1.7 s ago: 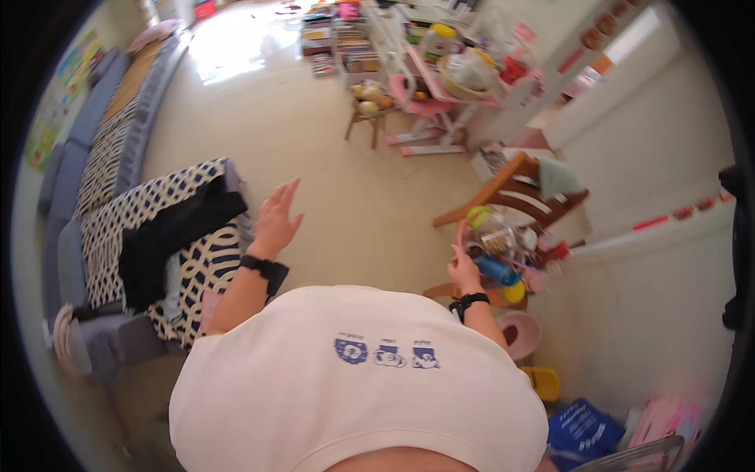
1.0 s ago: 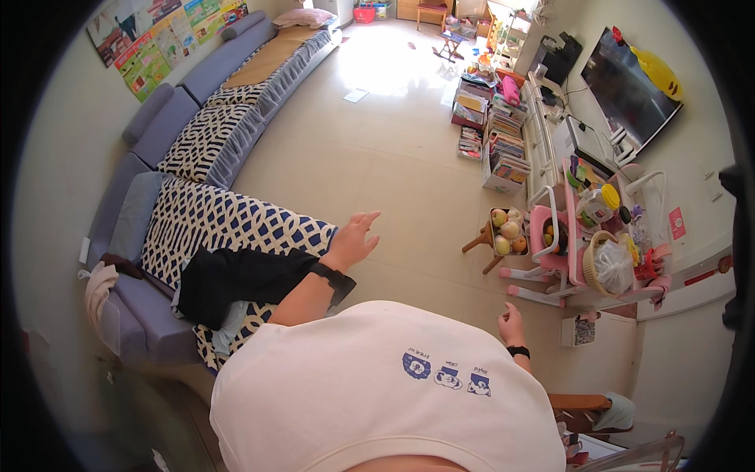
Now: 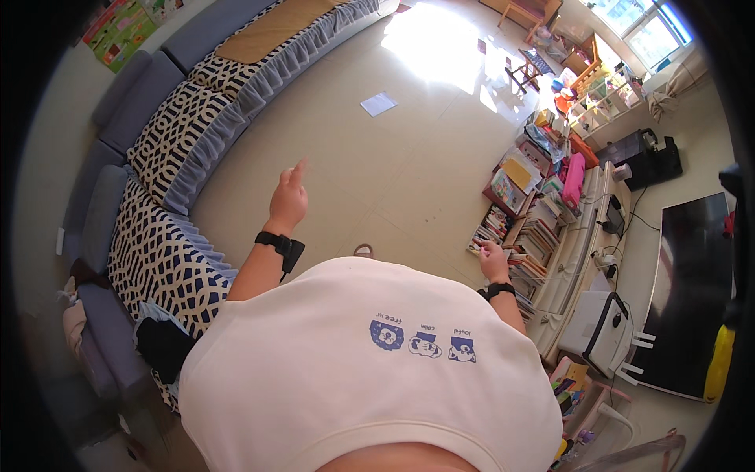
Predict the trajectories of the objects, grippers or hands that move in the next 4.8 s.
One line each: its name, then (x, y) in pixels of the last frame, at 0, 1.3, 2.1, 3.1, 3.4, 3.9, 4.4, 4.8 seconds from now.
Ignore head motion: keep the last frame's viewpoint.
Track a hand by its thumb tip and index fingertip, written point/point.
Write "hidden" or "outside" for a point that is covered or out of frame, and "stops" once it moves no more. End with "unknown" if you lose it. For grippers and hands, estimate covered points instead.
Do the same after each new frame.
wooden hand brush with white bristles: hidden hidden hidden hidden (407, 14) (386, 6) (413, 13) (400, 57)
left hand: (307, 184)/(308, 159) outside outside outside/(395, 1) outside/(399, 0) outside outside (460, 47)/(466, 56)
right hand: (482, 249)/(485, 243) (489, 33)/(489, 34) outside (391, 13)/(394, 14) (425, 15)/(427, 17) outside outside (387, 29)/(385, 32)

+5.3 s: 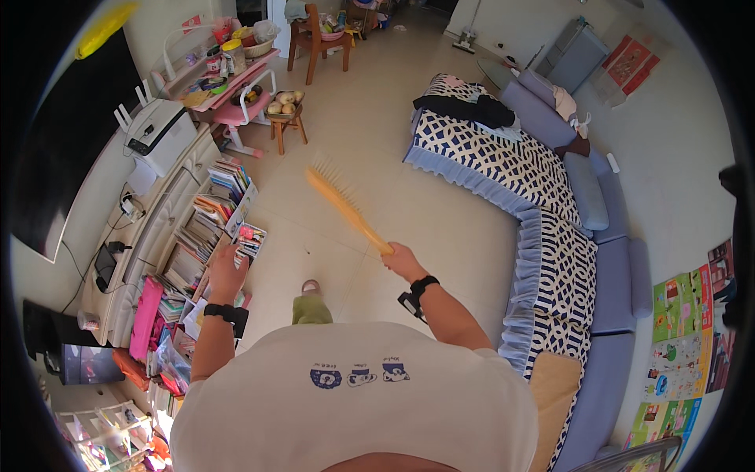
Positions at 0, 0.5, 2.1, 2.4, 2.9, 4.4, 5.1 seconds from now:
wooden hand brush with white bristles: (346, 205) (417, 121) (436, 28) (450, 34) (477, 39) (510, 59) (511, 75)
left hand: (246, 258)/(239, 244) (331, 120)/(333, 112) (389, 19)/(390, 18) (411, 15)/(413, 14) (436, 15)/(438, 15) (502, 41)/(503, 42) (514, 60)/(516, 62)
right hand: (382, 256)/(382, 255) (417, 166)/(421, 165) (435, 38)/(438, 40) (447, 40)/(450, 42) (469, 42)/(471, 45) (502, 54)/(503, 57) (503, 66)/(502, 69)

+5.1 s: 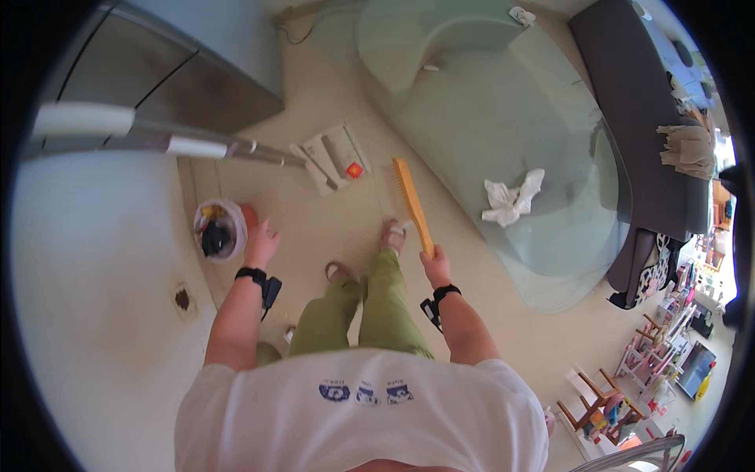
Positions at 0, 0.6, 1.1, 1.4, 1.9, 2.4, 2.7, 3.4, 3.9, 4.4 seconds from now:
wooden hand brush with white bristles: (413, 203) (468, 113) (457, 80) (436, 91) (451, 135) (454, 96) (426, 121) (488, 131) (500, 141) (456, 109)
white long-handled dustpan and broom set: (332, 158) (331, 156) (360, 154) (355, 144) (364, 150) stops
small red packet: (354, 170) (355, 169) (387, 170) (382, 151) (381, 157) stops
left hand: (278, 232)/(268, 218) (286, 165)/(283, 155) (311, 162)/(311, 156) (312, 154)/(309, 148) (320, 161)/(319, 153) (327, 159)/(325, 153) (328, 157)/(326, 151) (321, 161)/(320, 154) (325, 157)/(323, 150) (327, 156)/(326, 149)
right hand: (423, 250)/(430, 246) (442, 138)/(441, 139) (447, 101)/(453, 99) (444, 124)/(449, 120) (456, 179)/(465, 170) (450, 127)/(458, 121) (439, 163)/(444, 152) (467, 154)/(477, 152) (478, 167)/(487, 166) (451, 151)/(460, 146)

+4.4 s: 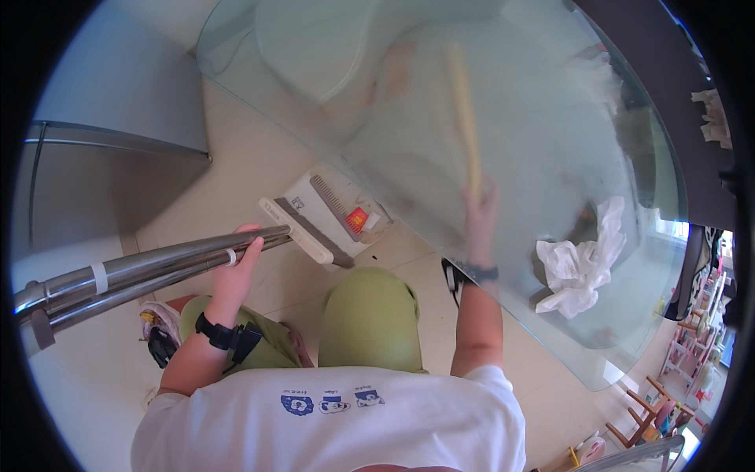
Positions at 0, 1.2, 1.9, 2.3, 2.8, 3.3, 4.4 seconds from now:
wooden hand brush with white bristles: (464, 116) (494, 94) (445, 147) (444, 87) (430, 53) (551, 130) (581, 232)
right hand: (467, 189)/(478, 176) (483, 153)/(488, 138) (439, 223)/(454, 197) (435, 132)/(450, 121) (413, 89)/(423, 80) (506, 179)/(530, 170) (541, 246)/(559, 244)

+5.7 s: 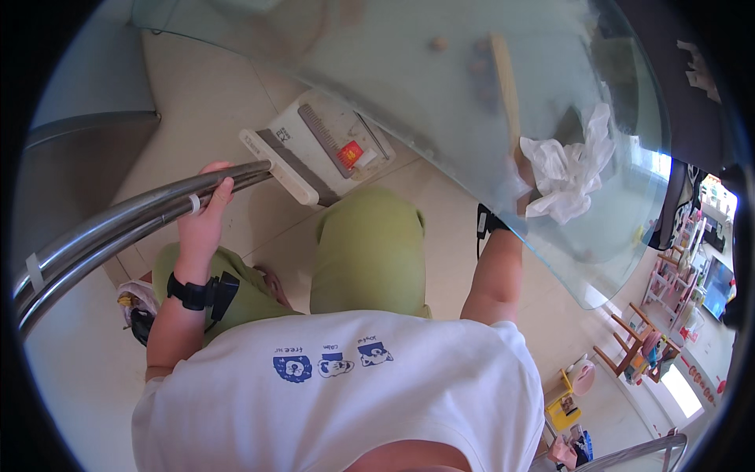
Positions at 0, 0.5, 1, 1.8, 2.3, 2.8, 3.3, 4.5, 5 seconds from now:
wooden hand brush with white bristles: (505, 88) (490, 72) (523, 125) (510, 137) (510, 137) (510, 137) (510, 137) (510, 137) (527, 135)
white long-handled dustpan and broom set: (319, 147) (315, 144) (313, 147) (314, 148) (305, 166) (286, 177) (291, 182) (295, 170) (299, 170)
small red packet: (350, 153) (346, 150) (345, 151) (345, 148) (333, 173) (298, 199) hidden hidden hidden
handful of small brown balls: (480, 71) (445, 89) (445, 89) (428, 82) (432, 102) hidden hidden hidden hidden
left hand: (228, 180)/(226, 165) (233, 183)/(231, 170) (235, 187)/(234, 172) (223, 194)/(221, 177) (180, 209)/(181, 194) (155, 229)/(157, 215) (163, 223)/(165, 209) (170, 227)/(169, 212) (170, 220)/(170, 204)
right hand: (511, 154)/(525, 144) (492, 125)/(507, 114) (478, 171)/(491, 166) (411, 84)/(431, 71) (423, 105)/(433, 96) (415, 109)/(423, 99) (343, 146)/(339, 134) (364, 138)/(364, 117) (485, 166)/(498, 169)

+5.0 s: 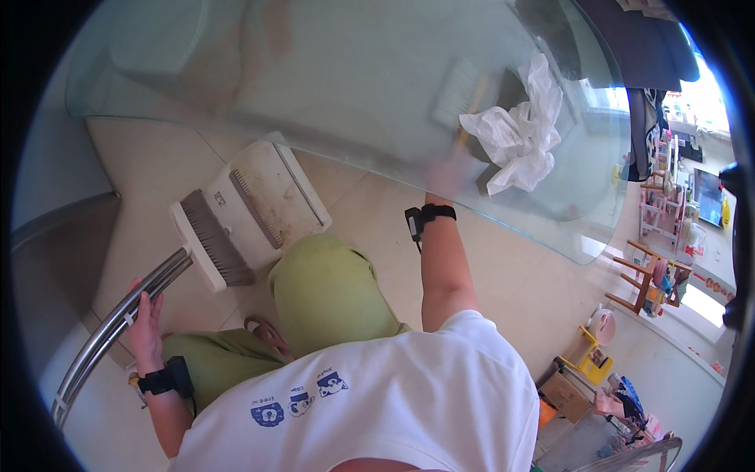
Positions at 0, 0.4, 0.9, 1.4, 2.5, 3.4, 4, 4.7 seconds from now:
wooden hand brush with white bristles: (468, 106) (503, 98) (349, 108) (495, 90) (498, 101) (356, 58) (350, 207) (311, 258)
white long-handled dustpan and broom set: (250, 212) (248, 209) (254, 204) (239, 199) (229, 204) (213, 200) (192, 299) outside
left hand: (141, 296)/(138, 280) (143, 297)/(138, 281) (144, 296)/(140, 282) (144, 304)/(139, 290) (138, 304)/(133, 292) (145, 297)/(139, 285) (155, 366)/(151, 354) outside
right hand: (436, 153)/(450, 152) (440, 141)/(446, 136) (376, 173)/(384, 149) (444, 124)/(458, 113) (478, 103)/(490, 99) (372, 136)/(373, 117) (410, 270)/(412, 241) (438, 239)/(415, 193)

